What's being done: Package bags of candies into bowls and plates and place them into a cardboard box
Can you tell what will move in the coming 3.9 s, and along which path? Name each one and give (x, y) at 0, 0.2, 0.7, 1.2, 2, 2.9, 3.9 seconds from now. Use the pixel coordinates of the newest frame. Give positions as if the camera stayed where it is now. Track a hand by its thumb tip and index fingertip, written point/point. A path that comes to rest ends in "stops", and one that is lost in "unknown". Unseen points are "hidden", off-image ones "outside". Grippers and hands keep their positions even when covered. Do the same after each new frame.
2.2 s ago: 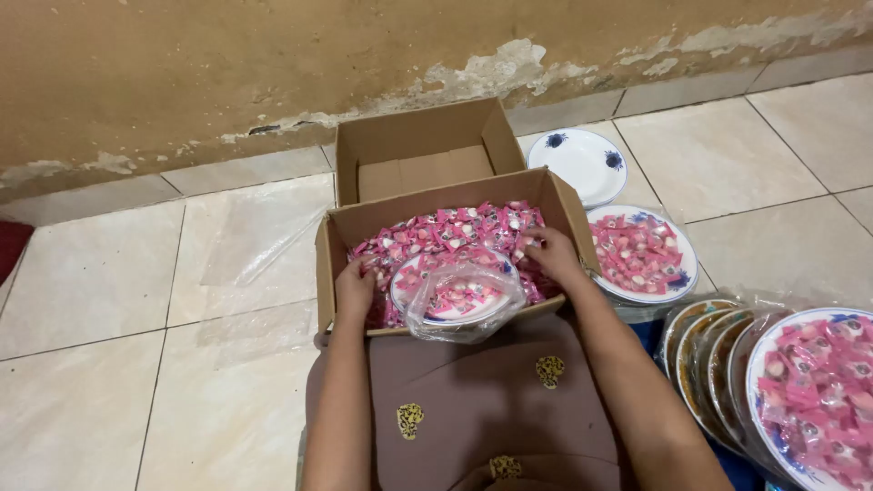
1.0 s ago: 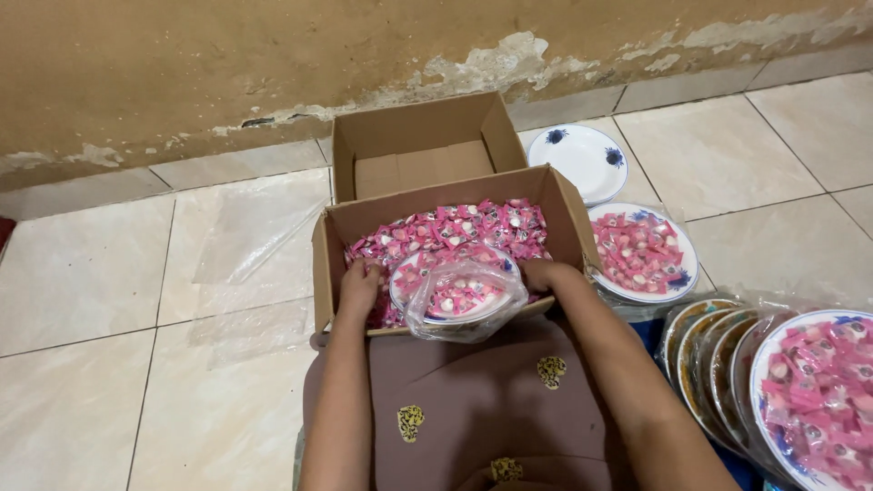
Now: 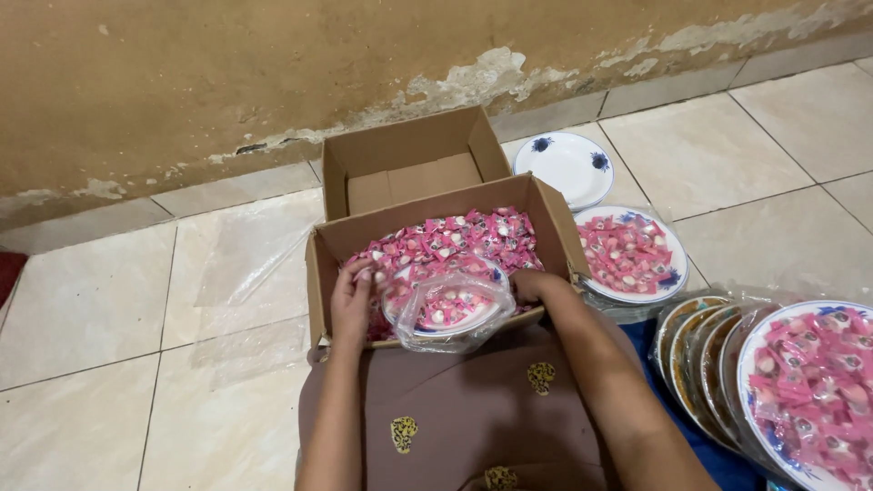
left hand: (365, 275)/(370, 259) (435, 304)/(445, 287) (374, 275)/(376, 270) (370, 309)/(373, 309) (377, 323)/(380, 320) (383, 301)/(383, 294) (385, 305)/(386, 298)
right hand: (521, 306)/(510, 296) (522, 303)/(512, 290) (515, 307)/(512, 298) (519, 293)/(508, 294) (525, 300)/(523, 292) (506, 256)/(502, 245) (508, 288)/(503, 273)

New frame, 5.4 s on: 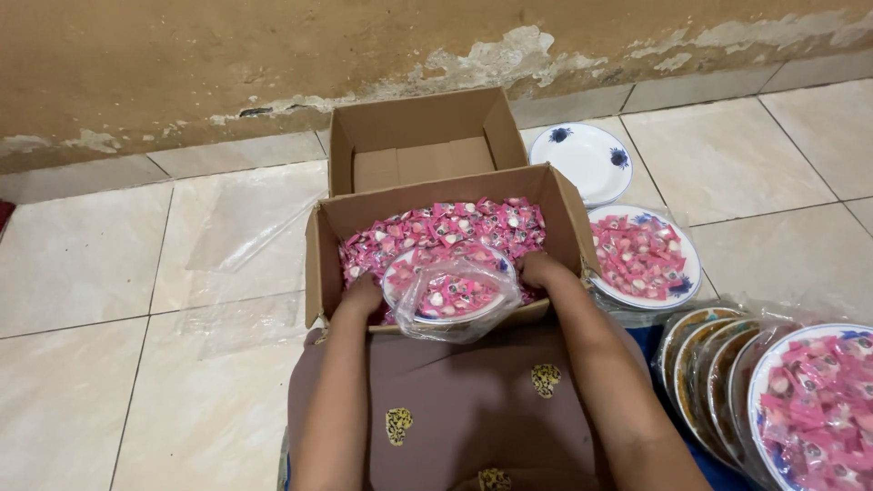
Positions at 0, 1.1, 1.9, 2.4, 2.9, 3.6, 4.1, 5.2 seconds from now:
left hand: (389, 285)/(382, 279) (384, 289)/(377, 288) (365, 259)/(366, 261) (370, 249)/(373, 250) (371, 256)/(374, 250) (375, 250)/(371, 251) (377, 265)/(373, 251) (393, 270)/(387, 257)
right hand: (525, 278)/(517, 275) (517, 275)/(517, 271) (523, 236)/(514, 218) (437, 306)/(448, 299) (423, 322)/(438, 300) (513, 293)/(516, 281) (525, 254)/(523, 243) (526, 256)/(527, 245)

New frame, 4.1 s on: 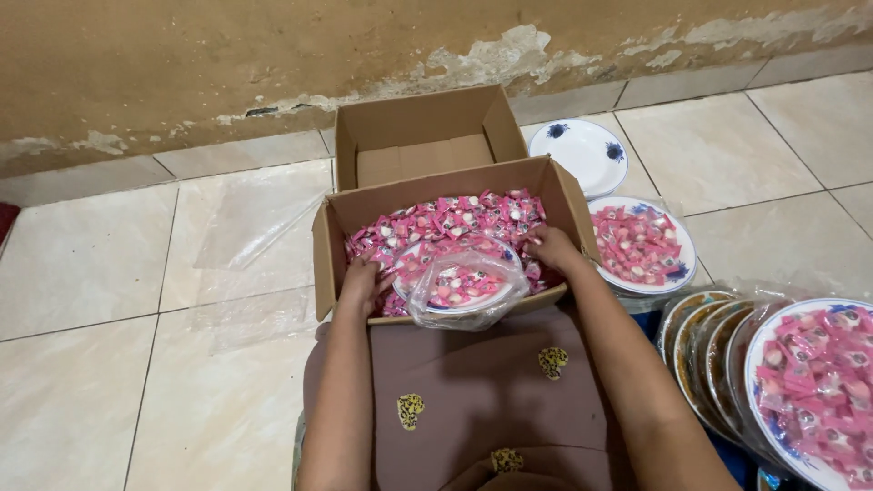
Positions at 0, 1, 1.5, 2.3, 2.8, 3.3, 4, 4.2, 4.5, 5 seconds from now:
left hand: (379, 263)/(373, 249) (394, 267)/(388, 255) (392, 289)/(390, 292) (378, 264)/(374, 260) (380, 267)/(378, 260) (381, 272)/(378, 265) (375, 259)/(371, 253) (394, 253)/(382, 235) (442, 291)/(437, 267) (390, 307)/(387, 285)
right hand: (521, 249)/(520, 239) (523, 250)/(524, 240) (521, 252)/(523, 238) (521, 238)/(520, 212) (526, 241)/(525, 230) (517, 283)/(511, 266) (529, 250)/(527, 227) (531, 249)/(525, 230) (533, 251)/(524, 231) (528, 251)/(518, 233)

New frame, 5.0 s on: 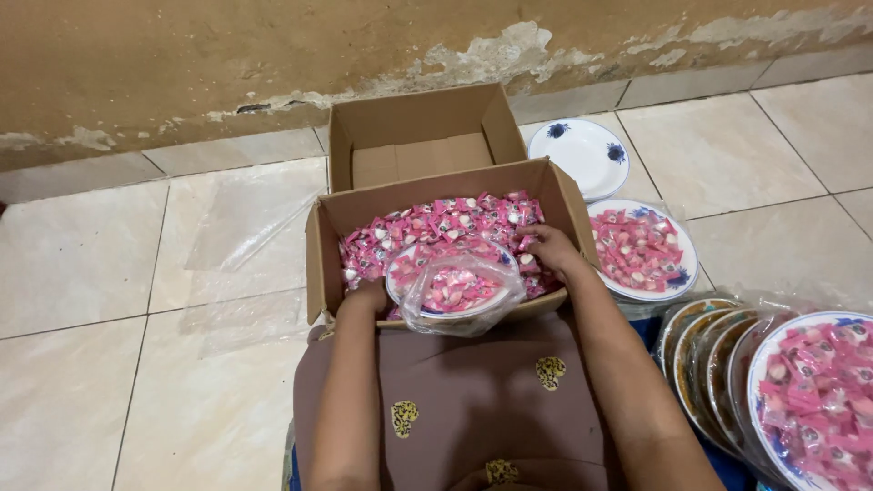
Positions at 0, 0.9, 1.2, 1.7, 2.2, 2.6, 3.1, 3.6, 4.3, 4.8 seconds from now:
left hand: (387, 307)/(384, 284) (377, 275)/(367, 272) (371, 273)/(362, 269) (372, 274)/(363, 272) (375, 279)/(369, 271) (378, 269)/(369, 258) (435, 279)/(430, 253) (394, 279)/(382, 268) (377, 283)/(380, 280) (379, 265)/(370, 252)
right hand: (526, 253)/(516, 235) (519, 243)/(521, 218) (515, 238)/(518, 207) (519, 236)/(518, 222) (524, 288)/(519, 276) (527, 249)/(518, 238) (523, 250)/(518, 238) (523, 251)/(518, 239) (522, 248)/(516, 232) (499, 253)/(493, 236)

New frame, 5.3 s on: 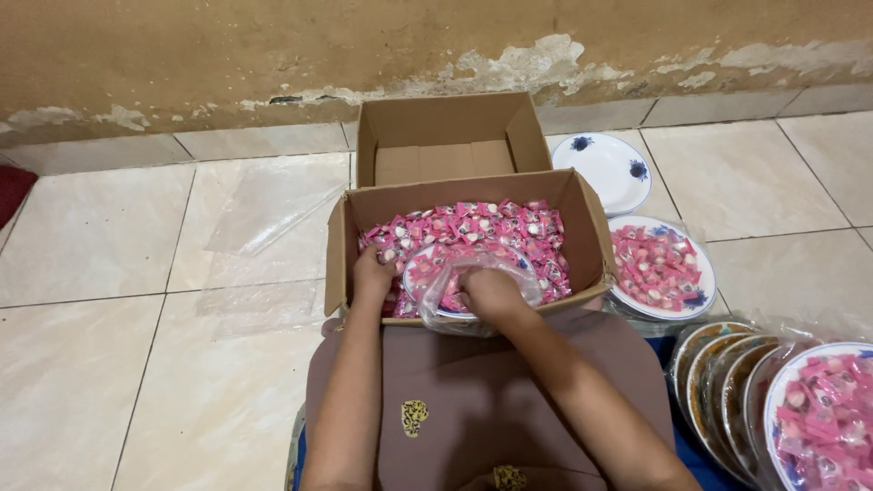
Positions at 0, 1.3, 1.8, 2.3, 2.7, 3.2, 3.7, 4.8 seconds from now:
left hand: (400, 262)/(392, 247) (396, 263)/(388, 250) (393, 257)/(388, 243) (452, 281)/(450, 247) (407, 280)/(399, 263) (401, 298)/(395, 293) (386, 263)/(386, 255) (389, 262)/(389, 250)
right hand: (459, 295)/(466, 293) (535, 283)/(532, 278) (548, 237)/(548, 240) (555, 247)/(557, 241) (552, 250)/(555, 243) (531, 255)/(532, 247) (536, 247)/(537, 231) (537, 302)/(528, 281)

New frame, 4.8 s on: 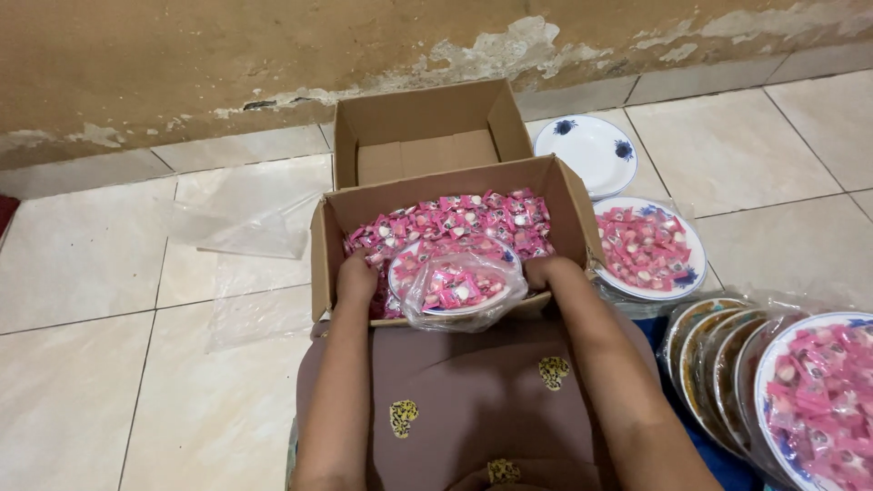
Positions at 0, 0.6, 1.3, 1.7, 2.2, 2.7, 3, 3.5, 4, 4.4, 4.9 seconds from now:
plate of pink candies in a clear plastic bag: (456, 281) (456, 281) (454, 281) (457, 278) (453, 288) (453, 292) (457, 294) (457, 293) (454, 295) (471, 306) (482, 298)
left hand: (373, 266)/(372, 253) (381, 256)/(381, 235) (437, 293)/(443, 256) (415, 294)/(411, 292) (408, 353)/(411, 347) (400, 355)/(412, 347) (398, 366)/(404, 359) (391, 374)/(398, 375) (387, 395)/(402, 396) (406, 443)/(428, 442) (419, 324)/(448, 320)
right hand: (526, 294)/(516, 273) (520, 261)/(520, 253) (474, 282)/(465, 248) (515, 283)/(515, 275) (534, 320)/(536, 323) (536, 327)/(539, 324) (537, 330)/(547, 337) (543, 333)/(557, 342) (554, 353)/(572, 361) (543, 377)/(591, 403) (559, 427)/(608, 449)

